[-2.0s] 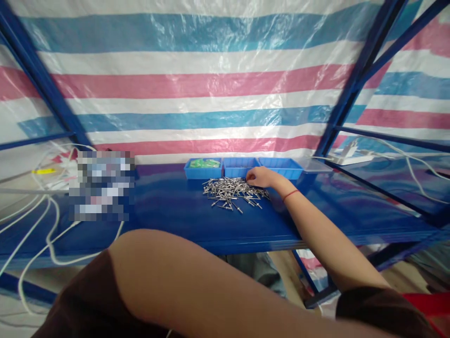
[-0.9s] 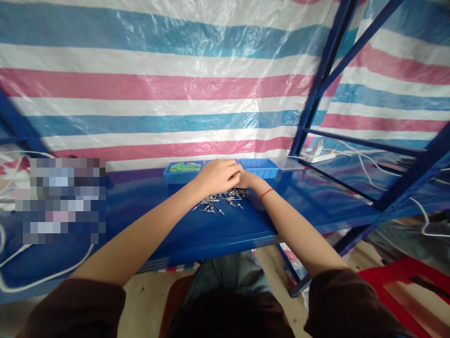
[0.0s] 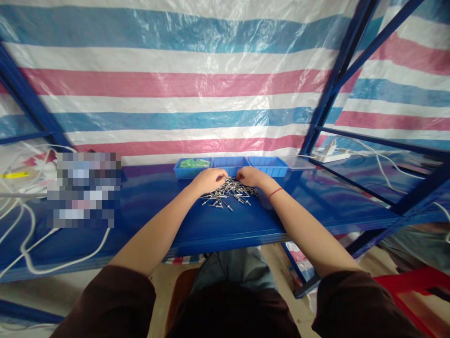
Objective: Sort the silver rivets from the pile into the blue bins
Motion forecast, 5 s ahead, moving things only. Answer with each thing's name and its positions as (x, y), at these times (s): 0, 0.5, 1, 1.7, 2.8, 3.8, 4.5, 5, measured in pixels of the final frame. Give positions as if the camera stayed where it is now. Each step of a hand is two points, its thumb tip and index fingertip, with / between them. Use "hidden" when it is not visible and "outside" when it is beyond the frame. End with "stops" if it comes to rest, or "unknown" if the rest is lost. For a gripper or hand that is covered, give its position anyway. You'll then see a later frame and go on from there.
left hand: (223, 179)/(228, 179) (229, 169)/(228, 166) (225, 163)/(224, 161) (223, 172)/(227, 169) (222, 180)/(229, 182) (229, 170)/(228, 170) (224, 163)/(227, 164) (225, 176)/(229, 178)
right hand: (243, 180)/(238, 181) (230, 168)/(230, 170) (227, 163)/(228, 164) (237, 159)/(233, 157) (237, 181)/(236, 181) (229, 169)/(232, 173) (227, 164)/(228, 161) (238, 165)/(235, 163)

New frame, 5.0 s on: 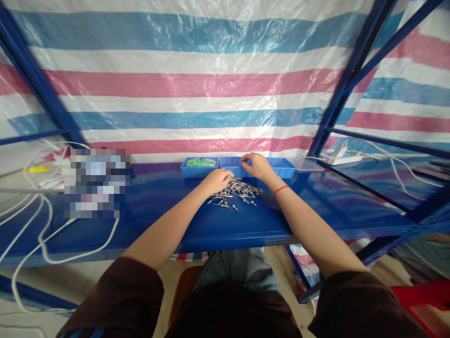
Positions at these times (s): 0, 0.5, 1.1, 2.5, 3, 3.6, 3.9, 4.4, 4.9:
silver rivet: hidden hidden (245, 181) (238, 156) hidden hidden hidden hidden hidden
left hand: (230, 176)/(235, 178) (230, 180)/(235, 182) (230, 181)/(235, 183) (231, 166)/(234, 163) (228, 180)/(234, 181) stops
right hand: (244, 165)/(240, 163) (251, 185)/(243, 187) (249, 185)/(246, 187) (240, 158)/(241, 156) (241, 175)/(237, 178) (242, 179)/(237, 180) (242, 181)/(236, 182) (241, 181)/(237, 179) (242, 180)/(240, 182)

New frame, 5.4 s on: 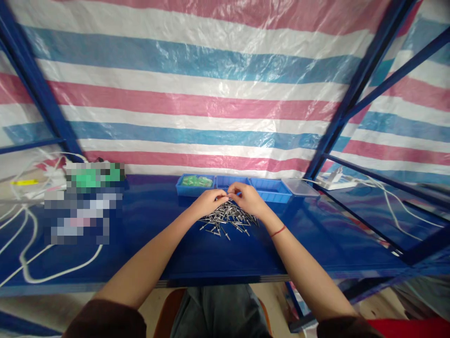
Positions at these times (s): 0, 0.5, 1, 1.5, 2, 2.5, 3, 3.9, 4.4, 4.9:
silver rivet: hidden hidden hidden (235, 199) (229, 195) (226, 189) (233, 179) hidden hidden hidden
left hand: (229, 198)/(228, 201) (231, 192)/(230, 198) (226, 184)/(227, 187) (223, 186)/(228, 180) (227, 198)/(228, 191) (224, 190)/(224, 190) (223, 190)/(225, 186) (226, 203)/(227, 206) (226, 195)/(228, 194) (224, 191)/(225, 189)
right hand: (231, 195)/(229, 196) (228, 187)/(230, 188) (235, 188)/(233, 191) (237, 204)/(232, 204) (231, 198)/(230, 199) (225, 195)/(226, 191) (233, 183)/(235, 181) (232, 193)/(228, 194) (227, 195)/(227, 199) (226, 191)/(227, 192)

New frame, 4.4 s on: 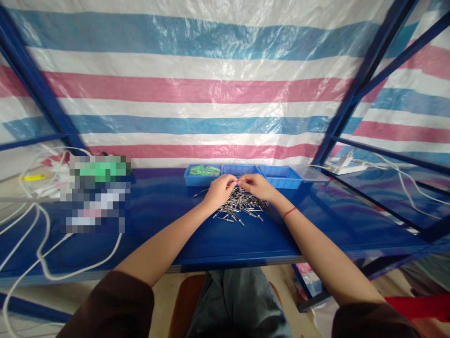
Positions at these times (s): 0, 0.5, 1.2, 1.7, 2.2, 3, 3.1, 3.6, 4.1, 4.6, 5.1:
silver rivet: hidden hidden hidden (239, 191) (234, 181) (236, 176) (236, 174) (246, 175) hidden hidden hidden
silver rivet: hidden hidden hidden hidden hidden hidden hidden hidden hidden (238, 189) (235, 177)
left hand: (235, 182)/(237, 182) (233, 179)/(234, 176) (230, 183)/(234, 184) (232, 192)/(237, 193) (234, 184)/(235, 188) (233, 179)/(234, 179) (234, 179)/(234, 178) (233, 187)/(236, 186) (195, 192)/(198, 194) (210, 189)/(213, 194) (234, 181)/(233, 179)
right hand: (236, 183)/(236, 187) (236, 178)/(236, 180) (246, 170)/(245, 168) (243, 193)/(240, 196) (236, 182)/(236, 183) (236, 178)/(234, 179) (239, 175)/(236, 178) (250, 179)/(246, 181) (238, 192)/(237, 196) (240, 189)/(239, 193) (237, 178)/(236, 177)

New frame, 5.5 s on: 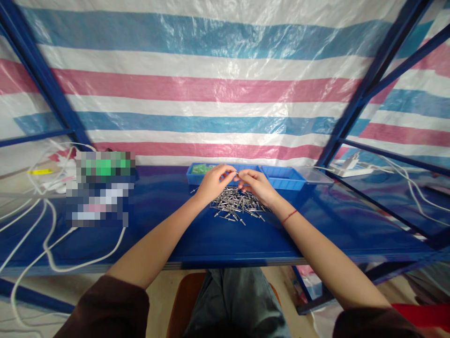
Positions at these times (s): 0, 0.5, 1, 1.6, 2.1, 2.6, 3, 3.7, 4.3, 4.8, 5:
silver rivet: hidden hidden hidden hidden hidden hidden hidden (242, 187) (237, 177) (239, 173) hidden
left hand: (234, 174)/(235, 174) (233, 174)/(235, 178) (204, 185)/(205, 189) (200, 193)/(201, 194) (219, 187)/(220, 190) (232, 191)/(234, 193) (233, 192)/(234, 195) (236, 191)/(236, 186) (235, 178)/(234, 179) (232, 176)/(233, 171) (236, 186)/(238, 189)
right hand: (239, 174)/(237, 177) (238, 176)/(237, 173) (250, 174)/(245, 170) (252, 192)/(247, 193) (252, 192)/(248, 193) (252, 192)/(247, 194) (250, 193)/(247, 195) (245, 188)/(244, 191) (236, 181)/(236, 181) (242, 172)/(242, 172) (248, 168)/(246, 165)

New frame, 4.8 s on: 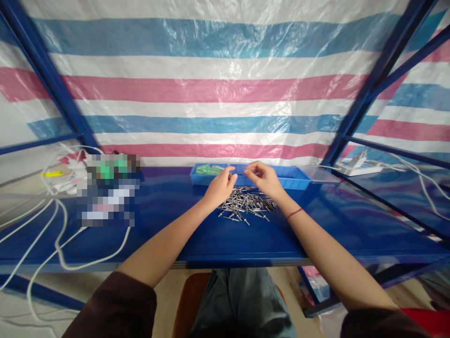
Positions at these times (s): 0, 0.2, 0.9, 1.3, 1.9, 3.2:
silver rivet: hidden hidden hidden hidden (273, 197) (242, 175)
left hand: (235, 176)/(236, 171) (239, 186)/(242, 189) (242, 192)/(247, 191) (275, 210)/(271, 208) (267, 200)/(270, 201) (243, 177)/(245, 182)
right hand: (245, 172)/(246, 172) (252, 168)/(250, 165) (273, 197)/(269, 200) (269, 193)/(268, 197) (278, 202)/(273, 201) (242, 176)/(241, 175)

